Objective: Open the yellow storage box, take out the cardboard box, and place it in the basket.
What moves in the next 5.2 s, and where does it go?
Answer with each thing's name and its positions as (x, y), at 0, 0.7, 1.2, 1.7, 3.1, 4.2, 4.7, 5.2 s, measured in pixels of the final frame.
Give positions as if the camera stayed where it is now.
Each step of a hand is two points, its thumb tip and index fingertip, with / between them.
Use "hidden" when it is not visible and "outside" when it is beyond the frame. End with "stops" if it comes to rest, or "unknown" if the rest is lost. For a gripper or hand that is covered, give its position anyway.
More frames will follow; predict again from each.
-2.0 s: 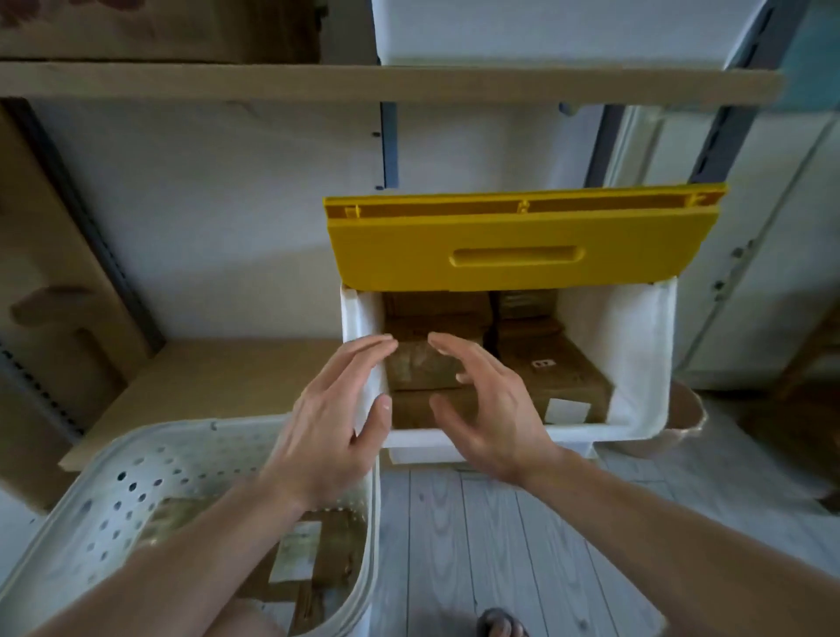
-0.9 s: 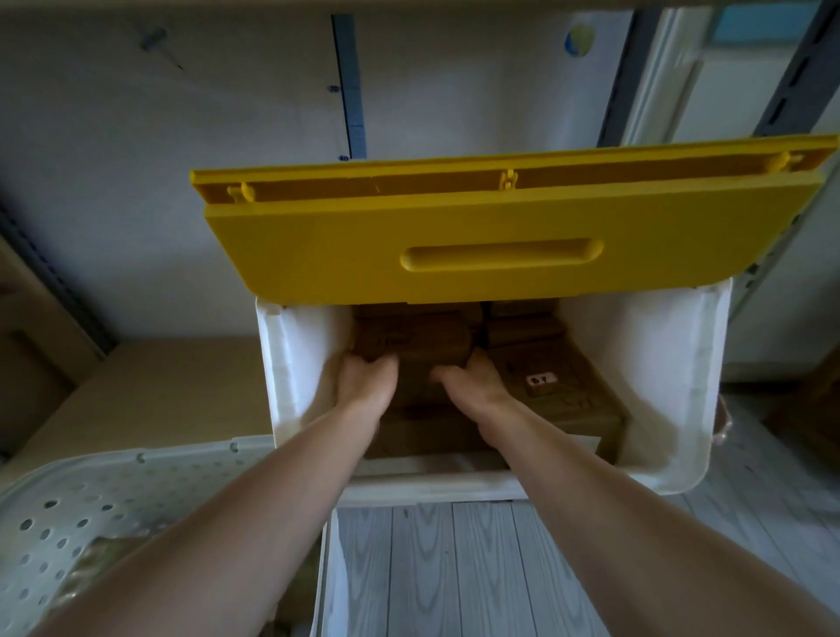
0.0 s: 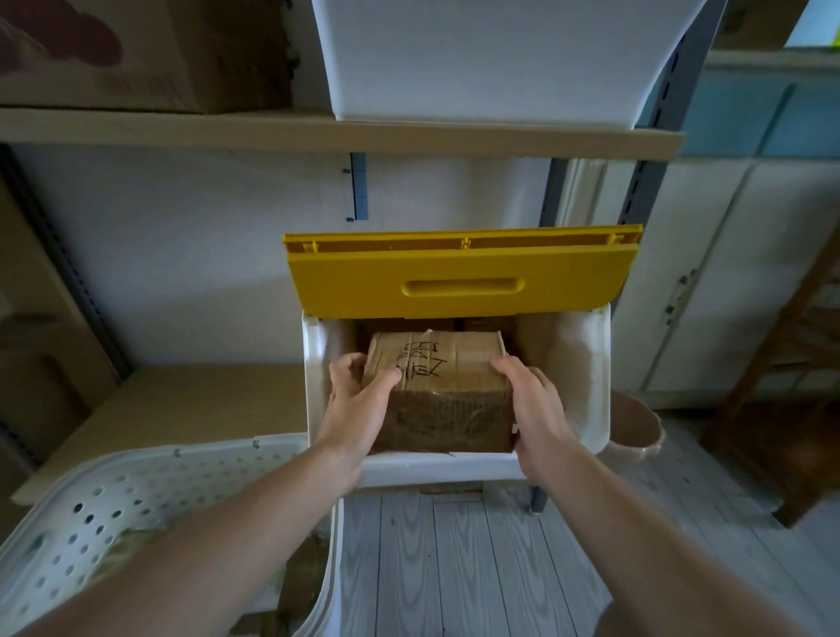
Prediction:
cardboard box with black handwriting: (440, 390) (205, 404) (106, 419) (134, 406) (114, 415) (123, 387) (123, 384) (108, 362)
left hand: (406, 362)/(381, 353) (166, 382)/(171, 366) (43, 409)/(29, 402) (87, 391)/(82, 393) (113, 397)/(130, 378) (73, 402)/(74, 361) (70, 401)/(81, 366) (65, 397)/(99, 380)
right hand: (491, 357)/(491, 370) (292, 371)/(303, 338) (190, 389)/(202, 363) (209, 386)/(233, 355) (180, 394)/(200, 373) (205, 366)/(225, 342) (207, 366)/(227, 337) (211, 350)/(231, 340)

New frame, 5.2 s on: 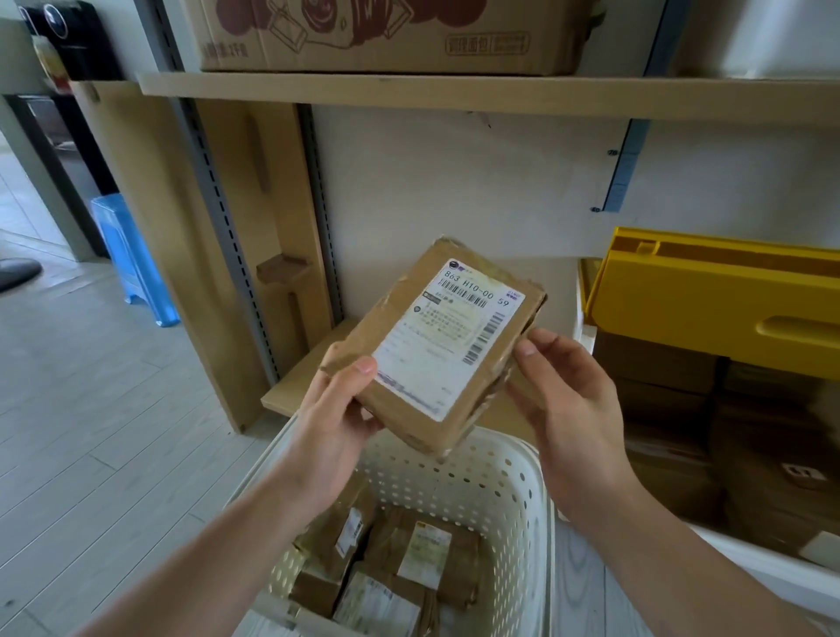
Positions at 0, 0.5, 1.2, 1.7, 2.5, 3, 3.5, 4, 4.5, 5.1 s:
cardboard box with black handwriting: (440, 344) (446, 380) (449, 389) (426, 400) (396, 461) (378, 481) (396, 525) (378, 536) (391, 541) (382, 547)
left hand: (390, 367)/(386, 345) (397, 368)/(418, 364) (398, 366)/(395, 376) (378, 379)/(375, 363) (377, 457)/(349, 400) (373, 475)/(348, 428) (386, 484)/(367, 448) (391, 502)/(383, 470) (407, 518)/(400, 475) (406, 508)/(392, 453)
right hand: (518, 350)/(518, 338) (504, 360)/(497, 319) (508, 367)/(496, 320) (478, 374)/(466, 336) (428, 433)/(411, 411) (414, 445)/(405, 436) (400, 473)/(397, 469) (406, 487)/(397, 475) (412, 490)/(398, 491) (404, 492)/(393, 502)

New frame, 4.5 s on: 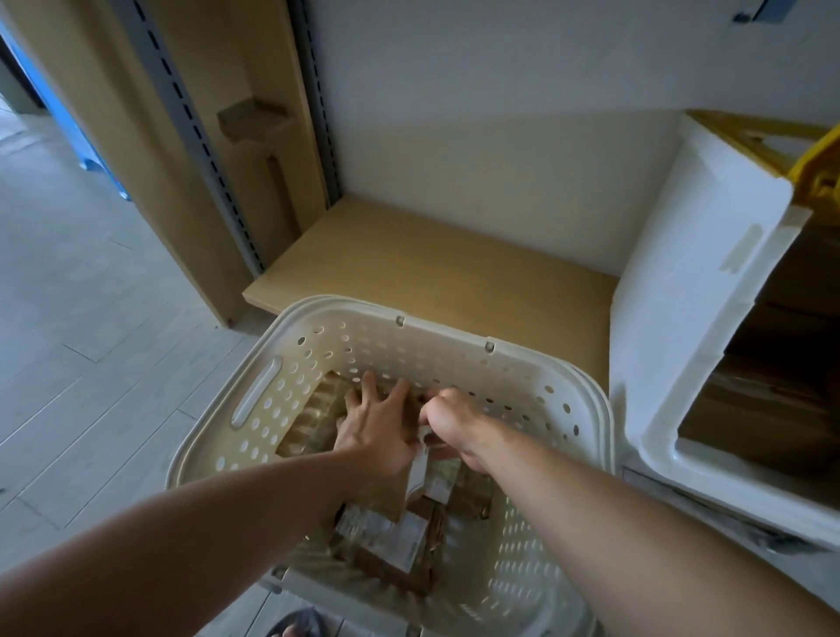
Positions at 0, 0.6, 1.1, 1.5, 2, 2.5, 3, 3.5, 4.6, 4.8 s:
cardboard box with cartoon print and red-edged sticker: outside outside outside outside outside outside (803, 417) (793, 409) (561, 391) (498, 330)
left hand: (419, 445)/(412, 395) (418, 431)/(402, 368) (407, 429)/(387, 364) (384, 389)/(376, 330) (588, 420)/(592, 305) outside outside outside outside/(734, 329) (620, 347)/(554, 225)
right hand: (427, 416)/(410, 415) (417, 416)/(403, 423) (431, 427)/(438, 415) (457, 451)/(439, 372) (660, 483)/(628, 327) outside outside outside outside outside/(699, 312)

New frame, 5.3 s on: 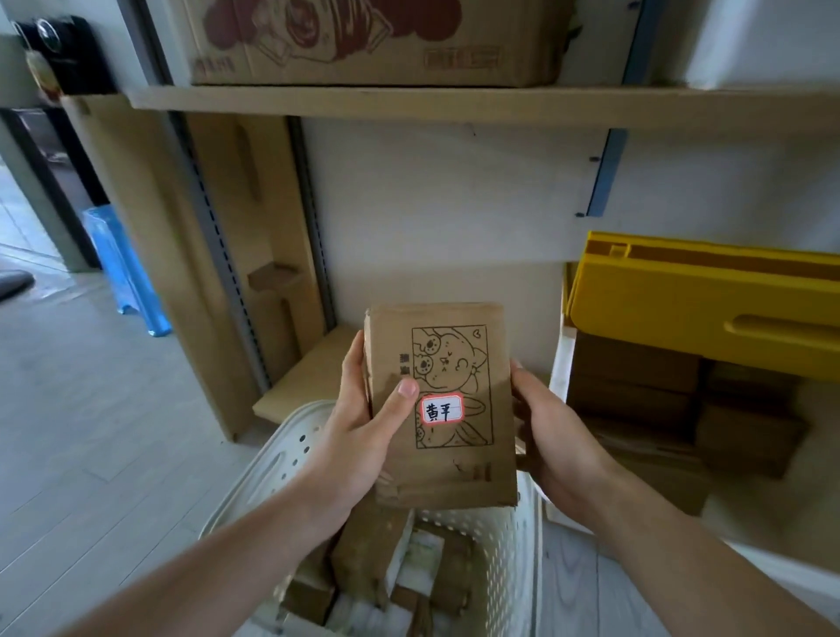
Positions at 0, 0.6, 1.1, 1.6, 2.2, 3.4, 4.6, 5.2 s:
cardboard box with cartoon print and red-edged sticker: (441, 405) (441, 375) (448, 404) (446, 391) (447, 382) (426, 336) (421, 404) (424, 435)
left hand: (416, 382)/(384, 325) (423, 398)/(387, 321) (385, 373)/(405, 355) (394, 380)/(392, 347) (396, 382)/(388, 337) (386, 381)/(371, 349) (376, 370)/(369, 358) (384, 401)/(379, 395)
right hand: (508, 358)/(459, 375) (520, 352)/(482, 343) (498, 379)/(495, 367) (502, 396)/(496, 340) (490, 396)/(498, 333) (490, 377)/(518, 340) (457, 408)/(482, 371) (461, 418)/(477, 388)

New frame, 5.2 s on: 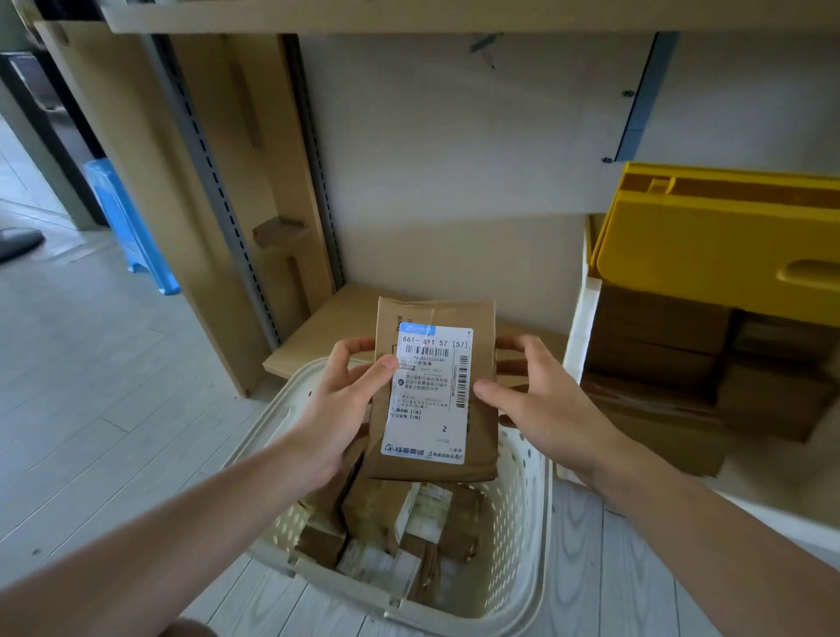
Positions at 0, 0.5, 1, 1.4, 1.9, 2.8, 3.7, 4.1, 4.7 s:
cardboard box with cartoon print and red-edged sticker: (433, 390) (430, 464) (445, 484) (434, 495) (427, 496) (430, 504) stops
cardboard box with red and white tape: (660, 427) (660, 427) (660, 427) (660, 427) (660, 427) (660, 427) (657, 426) (658, 434) (747, 414)
left hand: (392, 355)/(386, 348) (445, 435)/(411, 400) (458, 519)/(452, 466) (436, 548)/(439, 471) (416, 520)/(428, 456) (518, 391)/(536, 390) (659, 406)/(644, 400) (646, 402)/(611, 399) (754, 390)/(689, 358)
right hand: (473, 373)/(491, 342) (438, 418)/(445, 405) (458, 478)/(466, 461) (444, 485)/(461, 466) (442, 498)/(466, 456) (525, 426)/(513, 393) (719, 437)/(719, 392) (722, 416)/(740, 425) outside

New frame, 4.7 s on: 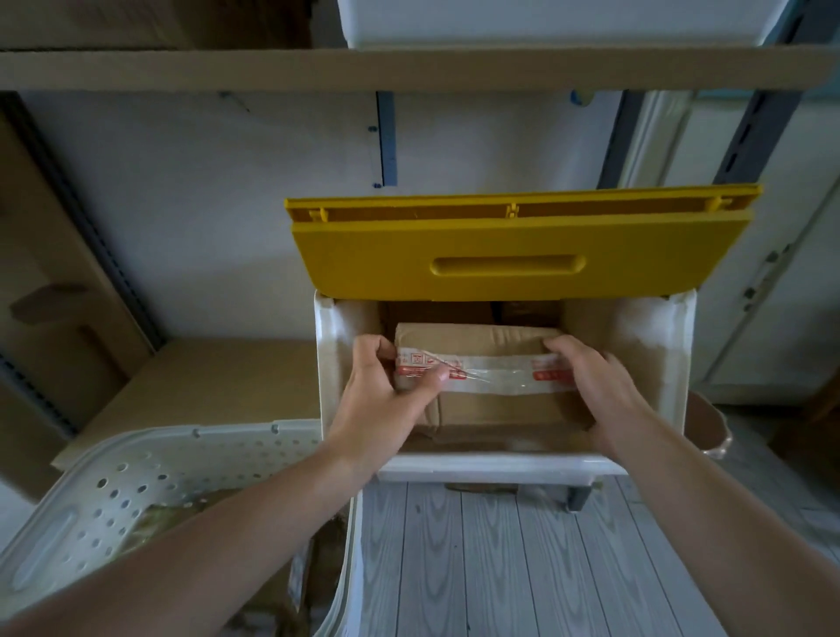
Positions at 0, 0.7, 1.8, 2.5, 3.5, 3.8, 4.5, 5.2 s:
cardboard box with red and white tape: (488, 381) (234, 374) (201, 371) (195, 353) (171, 358) (176, 357) (120, 295) (195, 323)
left hand: (445, 366)/(407, 350) (101, 393)/(82, 349) (203, 441)/(122, 304) (122, 394)/(77, 295) (11, 397)/outside (35, 371)/(16, 334) (84, 401)/(81, 374) (14, 366)/(75, 363)
right hand: (541, 333)/(555, 354) (278, 325)/(298, 332) (177, 333)/(242, 285) (203, 327)/(174, 308) (214, 327)/(226, 289) (215, 324)/(221, 290) (142, 381)/(172, 306) (234, 313)/(247, 272)

